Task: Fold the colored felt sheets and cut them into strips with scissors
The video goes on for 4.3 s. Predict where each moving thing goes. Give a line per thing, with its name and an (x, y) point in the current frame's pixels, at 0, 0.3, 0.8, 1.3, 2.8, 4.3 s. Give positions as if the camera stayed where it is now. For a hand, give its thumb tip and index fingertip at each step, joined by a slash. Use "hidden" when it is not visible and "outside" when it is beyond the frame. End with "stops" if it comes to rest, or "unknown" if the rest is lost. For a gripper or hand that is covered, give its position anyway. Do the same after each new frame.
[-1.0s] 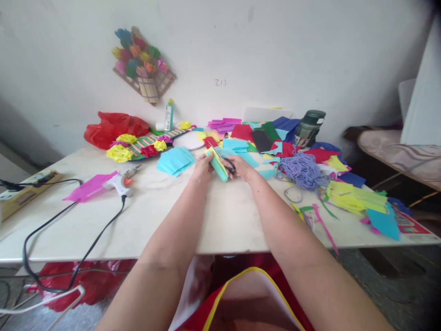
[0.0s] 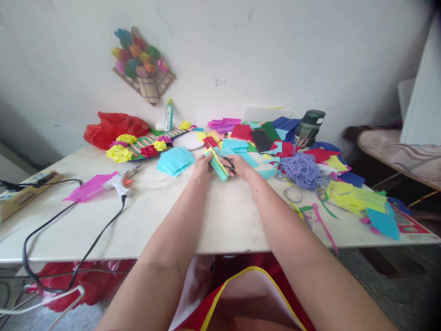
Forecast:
black-handled scissors: (226, 164) (225, 163) (225, 163) (225, 163) (238, 154) (254, 164)
right hand: (216, 159)/(226, 166) (216, 159)/(224, 166) (216, 158)/(222, 166) (216, 159)/(224, 166) (232, 154)/(235, 158) (222, 160)/(221, 164)

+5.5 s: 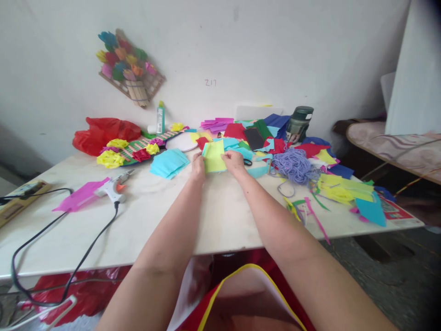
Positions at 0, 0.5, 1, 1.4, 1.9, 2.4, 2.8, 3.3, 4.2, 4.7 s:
yellow felt sheet: (214, 156) (215, 155) (212, 156) (212, 156) (205, 152) (205, 151) (202, 151) (211, 156) (217, 160) (215, 158)
right hand: (223, 155)/(224, 161) (224, 154)/(225, 160) (223, 155)/(227, 160) (223, 155)/(228, 159) (218, 153)/(221, 161) (220, 164)/(224, 165) (227, 158)/(229, 162) (219, 151)/(225, 159) (224, 150)/(231, 157) (226, 149)/(225, 152)

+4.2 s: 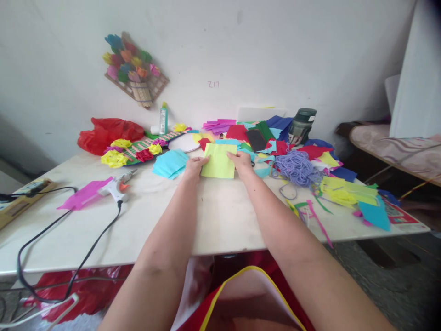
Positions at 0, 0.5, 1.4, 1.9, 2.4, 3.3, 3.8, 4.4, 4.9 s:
yellow felt sheet: (219, 161) (217, 159) (209, 154) (209, 154) (209, 154) (215, 158) (215, 155) (217, 151) (220, 150)
light blue felt sheet: hidden hidden hidden hidden hidden hidden (219, 165) (217, 163) (197, 145)
left hand: (211, 156)/(205, 162) (207, 152)/(201, 161) (199, 149)/(195, 160) (198, 150)/(195, 159) (199, 150)/(196, 159) (207, 154)/(204, 158) (203, 150)/(207, 156) (206, 163)/(207, 158) (188, 150)/(188, 153)
right hand: (227, 151)/(233, 158) (228, 150)/(227, 153) (226, 164)/(216, 156) (225, 164)/(218, 156) (224, 164)/(218, 156) (228, 163)/(219, 152) (222, 158)/(222, 157) (224, 154)/(224, 154) (225, 152)/(226, 152)

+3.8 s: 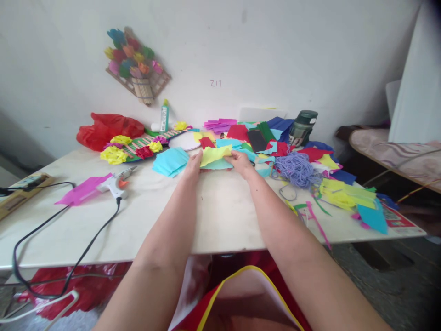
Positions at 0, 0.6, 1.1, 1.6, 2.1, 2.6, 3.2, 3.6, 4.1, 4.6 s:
black-handled scissors: (252, 164) (252, 164) (252, 164) (252, 164) (252, 164) (252, 164) (252, 164) (252, 164) (241, 163) (245, 162)
light blue felt sheet: (219, 165) (217, 162) (198, 144) (169, 155) (168, 160) stops
left hand: (203, 149)/(208, 155) (207, 162)/(208, 157) (188, 148)/(189, 152) (163, 156)/(165, 155) (189, 143)/(191, 147) (207, 157)/(195, 144) (214, 161)/(213, 155) (208, 163)/(208, 154) (204, 162)/(204, 155) (204, 163)/(204, 155)
right hand: (223, 157)/(222, 157) (224, 153)/(225, 153) (226, 152)/(227, 152) (225, 154)/(225, 154) (231, 147)/(225, 154) (226, 159)/(223, 152) (225, 161)/(222, 153) (239, 151)/(237, 146) (242, 164)/(240, 160) (246, 164)/(249, 161)

